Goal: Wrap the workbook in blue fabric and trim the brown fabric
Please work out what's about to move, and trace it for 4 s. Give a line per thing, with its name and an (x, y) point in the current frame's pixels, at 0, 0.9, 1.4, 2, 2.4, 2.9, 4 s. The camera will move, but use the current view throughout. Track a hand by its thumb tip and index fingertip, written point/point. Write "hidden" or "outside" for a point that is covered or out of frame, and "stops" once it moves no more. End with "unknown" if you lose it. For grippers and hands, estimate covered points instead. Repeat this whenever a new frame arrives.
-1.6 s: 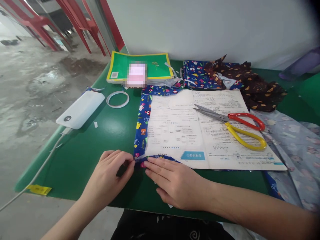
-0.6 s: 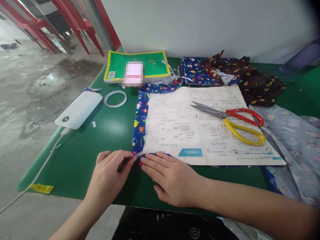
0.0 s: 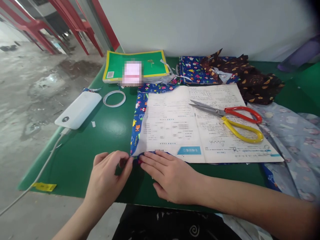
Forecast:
blue cartoon-print cover fabric: (137, 132) (137, 132) (138, 132) (139, 131) (139, 131) (140, 131) (142, 120)
left hand: (131, 159)/(129, 161) (134, 159)/(131, 161) (137, 157)/(134, 159) (138, 158)/(136, 160) (140, 160)/(137, 159) (144, 178)/(140, 165) (145, 135)/(146, 119)
right hand: (152, 184)/(141, 164) (144, 192)/(135, 168) (147, 188)/(138, 172) (150, 181)/(142, 166) (157, 163)/(149, 162) (157, 163)/(149, 162) (149, 212)/(136, 174)

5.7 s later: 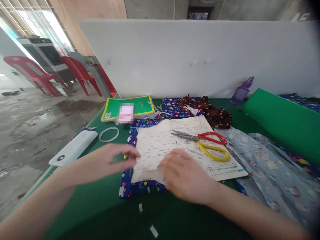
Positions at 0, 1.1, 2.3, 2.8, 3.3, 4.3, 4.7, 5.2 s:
scissors with red and yellow handles: (198, 140) (199, 134) (184, 142) (183, 142) (180, 144) (156, 148) (153, 151) (147, 159)
blue cartoon-print cover fabric: (129, 163) (129, 156) (129, 159) stops
left hand: (128, 153)/(128, 147) (129, 135)/(131, 133) unknown
right hand: (166, 174)/(161, 171) (207, 145)/(211, 132) (190, 152)/(192, 141) (191, 153)/(190, 141) (186, 155)/(191, 143) (156, 158)/(168, 158) (154, 161)/(164, 162) (147, 171)/(157, 170)

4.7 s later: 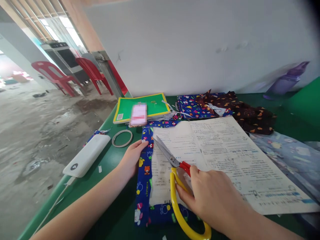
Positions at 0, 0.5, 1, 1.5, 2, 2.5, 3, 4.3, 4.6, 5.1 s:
scissors with red and yellow handles: (177, 166) (169, 175) (166, 180) (161, 172) (161, 171) (161, 172) (163, 171) (195, 166) (182, 180) (172, 192)
left hand: (150, 144)/(151, 141) (150, 143)/(151, 142) (150, 143)/(152, 142) (151, 144)/(152, 141) (151, 143)/(152, 142) (151, 144)/(152, 142) (150, 144)/(152, 142) (149, 153)/(151, 152) (147, 152)/(150, 152) (148, 153)/(149, 149)
right hand: (181, 183)/(192, 182) (171, 196)/(184, 192) (164, 202)/(178, 198) (157, 195)/(173, 192) (157, 192)/(173, 189) (157, 193)/(173, 192) (159, 195)/(173, 194) (198, 189)/(205, 171) (188, 205)/(197, 193) (177, 228)/(190, 218)

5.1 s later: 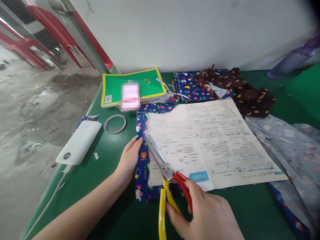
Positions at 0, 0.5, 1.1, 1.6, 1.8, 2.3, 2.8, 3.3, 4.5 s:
scissors with red and yellow handles: (169, 175) (169, 183) (162, 175) (159, 170) (159, 170) (158, 170) (159, 170) (170, 173) (181, 162)
right hand: (173, 203)/(184, 194) (175, 214)/(183, 198) (164, 201)/(175, 192) (157, 197)/(171, 188) (156, 196)/(170, 188) (157, 195)/(169, 187) (158, 196)/(166, 189) (176, 201)/(184, 193) (188, 182)/(193, 166)

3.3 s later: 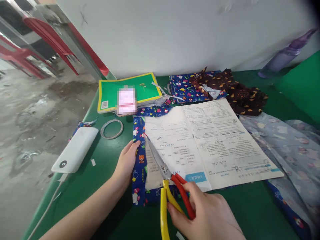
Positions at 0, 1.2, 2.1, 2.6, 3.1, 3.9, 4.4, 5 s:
scissors with red and yellow handles: (167, 176) (178, 164) (167, 174) (161, 166) (158, 159) (159, 164) (159, 166) (154, 159)
right hand: (174, 204)/(182, 195) (185, 184)/(190, 167) (172, 198)/(181, 189) (164, 187)/(176, 183) (156, 180)/(170, 178) (159, 189)/(173, 187) (161, 190)/(173, 188) (151, 179)/(166, 178)

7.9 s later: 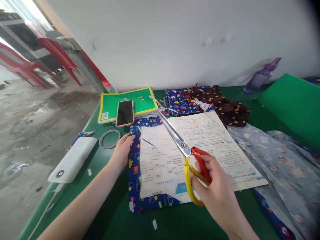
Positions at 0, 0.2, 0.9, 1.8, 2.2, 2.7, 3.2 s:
scissors with red and yellow handles: (187, 153) (191, 150) (204, 133) (175, 128) (163, 130) (161, 132) (166, 123)
left hand: (136, 136)/(137, 133) (137, 137)/(133, 129) (148, 142)/(153, 137) (133, 132)/(136, 131) (133, 132)/(136, 131) (134, 133)/(137, 132) (131, 132)/(131, 131)
right hand: (192, 171)/(194, 157) (196, 165)/(201, 155) (211, 150)/(212, 137) (183, 132)/(182, 122) (172, 132)/(168, 125) (167, 138)/(165, 129) (172, 131)/(173, 121)

